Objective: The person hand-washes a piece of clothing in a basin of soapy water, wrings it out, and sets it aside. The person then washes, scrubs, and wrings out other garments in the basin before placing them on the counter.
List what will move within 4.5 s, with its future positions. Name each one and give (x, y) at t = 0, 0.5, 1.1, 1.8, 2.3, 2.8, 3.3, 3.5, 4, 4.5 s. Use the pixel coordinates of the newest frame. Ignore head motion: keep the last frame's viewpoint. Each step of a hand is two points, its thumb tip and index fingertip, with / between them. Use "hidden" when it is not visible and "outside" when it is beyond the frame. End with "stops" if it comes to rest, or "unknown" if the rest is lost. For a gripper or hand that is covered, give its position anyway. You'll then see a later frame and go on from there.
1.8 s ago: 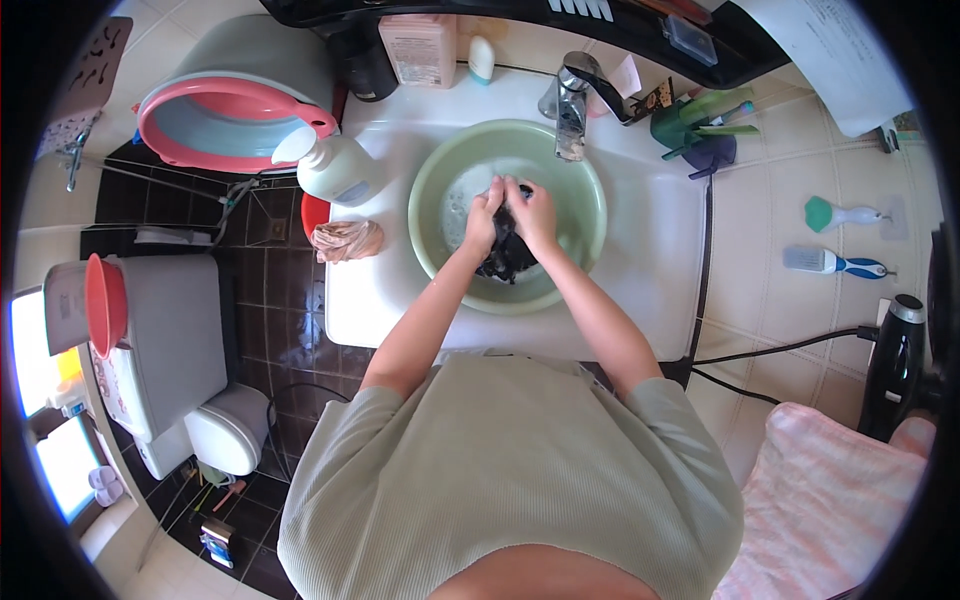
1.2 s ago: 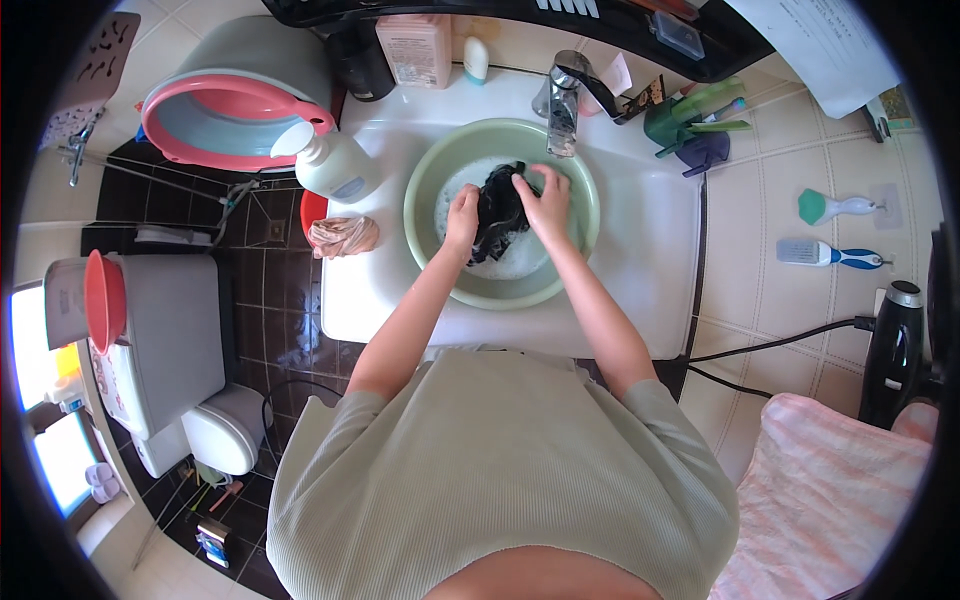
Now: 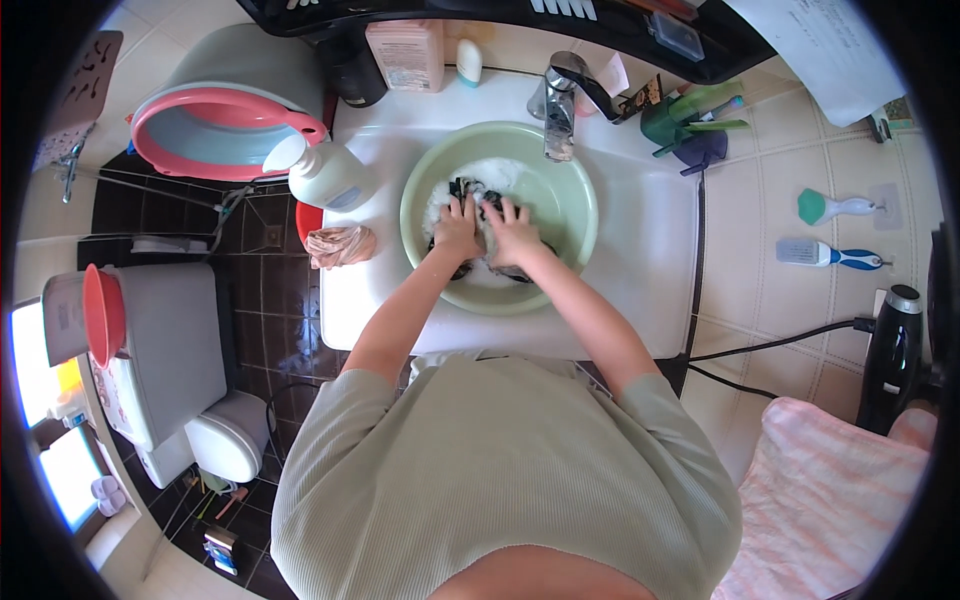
left hand: (477, 246)/(465, 192) (458, 232)/(458, 224) (465, 226)/(451, 199) (464, 218)/(455, 197) (466, 197)/(473, 199) (462, 184)/(484, 186) (482, 197)/(493, 204) (487, 220)/(466, 204) (472, 247)/(451, 209) (476, 222)/(456, 216)
right hand: (498, 260)/(489, 202) (489, 234)/(482, 214) (502, 210)/(506, 183) (521, 181)/(525, 186) (478, 190)/(484, 199) (462, 207)/(477, 216) (484, 183)/(500, 191) (498, 179)/(513, 166) (475, 214)/(466, 196) (485, 210)/(496, 175)

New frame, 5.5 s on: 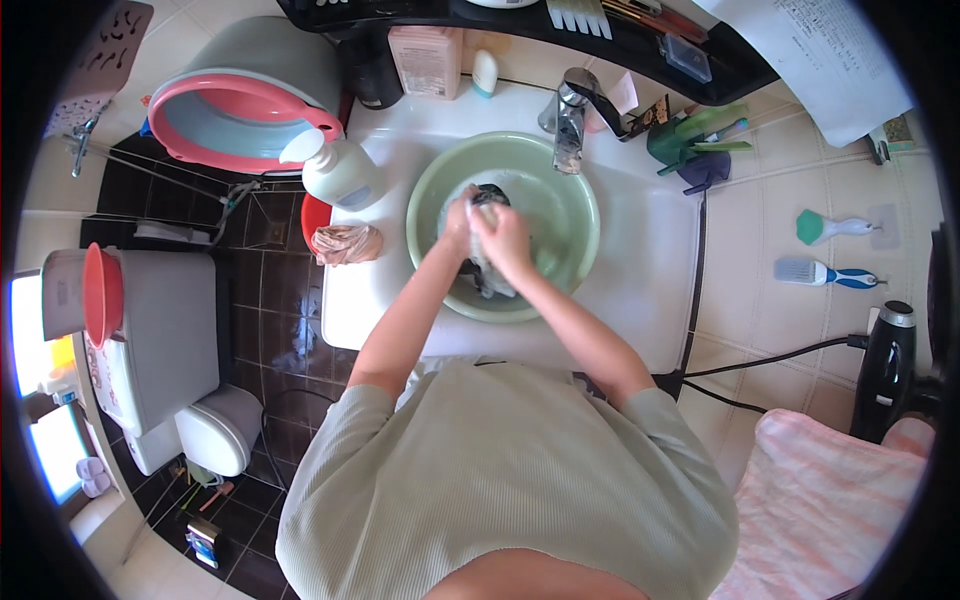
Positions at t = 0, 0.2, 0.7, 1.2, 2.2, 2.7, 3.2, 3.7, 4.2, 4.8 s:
left hand: (476, 184)/(495, 193) (481, 188)/(495, 197) (474, 195)/(489, 206) (475, 241)/(456, 202) (476, 230)/(472, 214) (472, 198)/(477, 204) (468, 202)/(483, 205) (463, 227)/(450, 196) (468, 249)/(459, 217) (460, 242)/(455, 229)
right hand: (476, 202)/(488, 213) (487, 188)/(497, 199) (480, 215)/(485, 224) (489, 207)/(494, 173) (524, 190)/(534, 174) (472, 191)/(485, 186) (479, 203)/(489, 200) (506, 192)/(529, 167) (489, 248)/(474, 215) (493, 225)/(482, 214)

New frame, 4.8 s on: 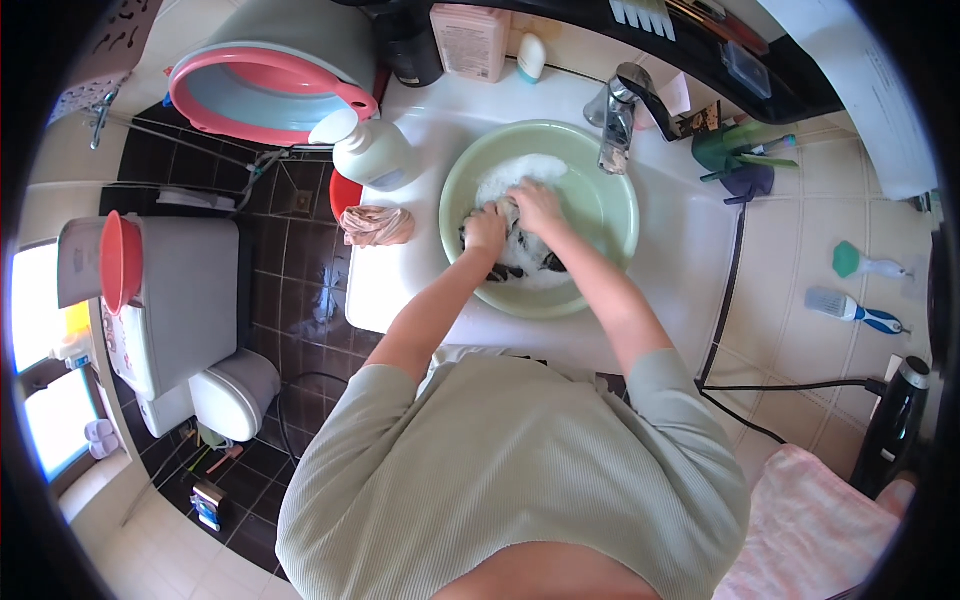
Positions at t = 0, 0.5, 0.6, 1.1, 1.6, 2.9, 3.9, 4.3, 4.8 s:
black bra with beige lining: (511, 240) (518, 236) (524, 233) (516, 231) (519, 199) (492, 234) (492, 229) (502, 226) (528, 226)
left hand: (491, 229)/(487, 214) (495, 230)/(484, 202) (501, 227)/(486, 201) (511, 203)/(517, 207) (502, 230)/(516, 209) (507, 265)/(502, 231) (476, 269)/(493, 243) (518, 255)/(516, 231) (529, 258)/(528, 227)
right hand: (526, 214)/(515, 201) (527, 214)/(546, 199) (534, 207)/(550, 195) (521, 250)/(520, 236) (534, 239)/(540, 216) (500, 244)/(508, 215) (534, 241)/(533, 215) (521, 228)/(518, 213) (527, 223)/(532, 173)

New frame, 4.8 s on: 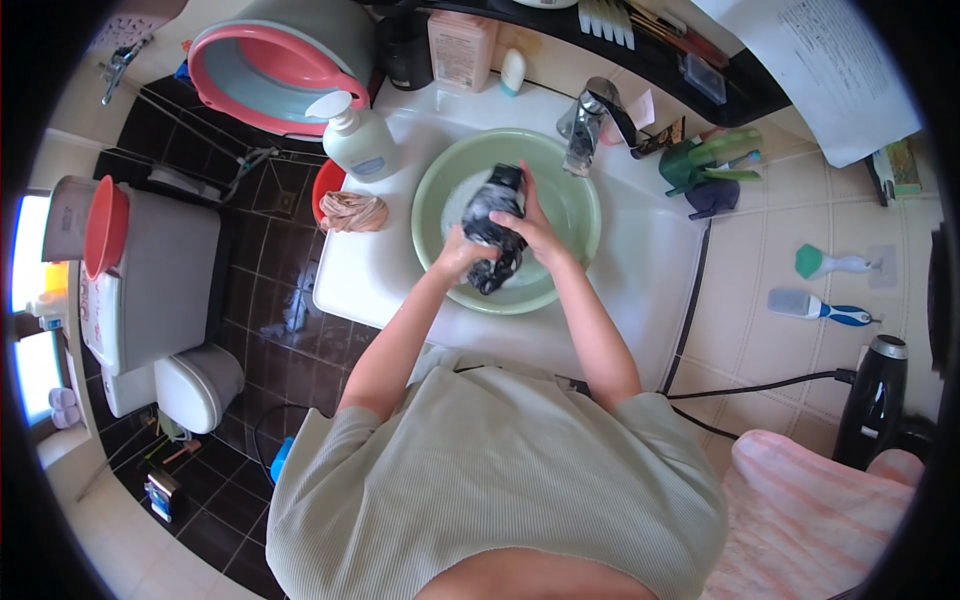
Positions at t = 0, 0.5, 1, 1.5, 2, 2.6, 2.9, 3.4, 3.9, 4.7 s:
black bra with beige lining: (495, 225) (499, 233) (499, 223) (497, 220) (516, 225) (512, 256) (512, 254) (504, 228) (451, 222) (362, 241)
left hand: (493, 256)/(495, 228) (502, 252)/(499, 230) (456, 201)/(506, 219) (473, 192)/(473, 181) (524, 246)/(534, 238) (538, 303)/(542, 301) (535, 304)/(538, 301) (483, 229)/(489, 204) (418, 218)/(401, 203) (328, 251)/(315, 236)
right hand: (492, 219)/(503, 177) (482, 212)/(498, 196) (480, 226)/(503, 216) (511, 207)/(520, 211) (502, 214)/(491, 219) (490, 227)/(499, 237) (497, 222)/(502, 234) (525, 202)/(506, 213) (480, 216)/(482, 199) (385, 267)/(389, 238)

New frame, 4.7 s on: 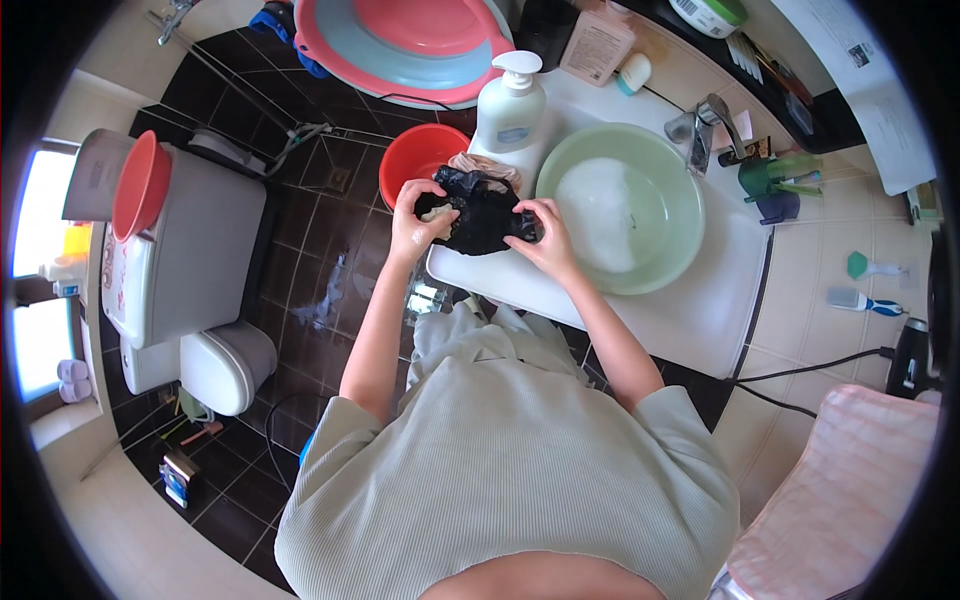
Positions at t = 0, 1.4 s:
black bra with beige lining: (477, 211) (445, 221)
left hand: (453, 214)/(440, 197) (537, 193)/(534, 204)
right hand: (511, 238)/(521, 210) (684, 250)/(679, 252)

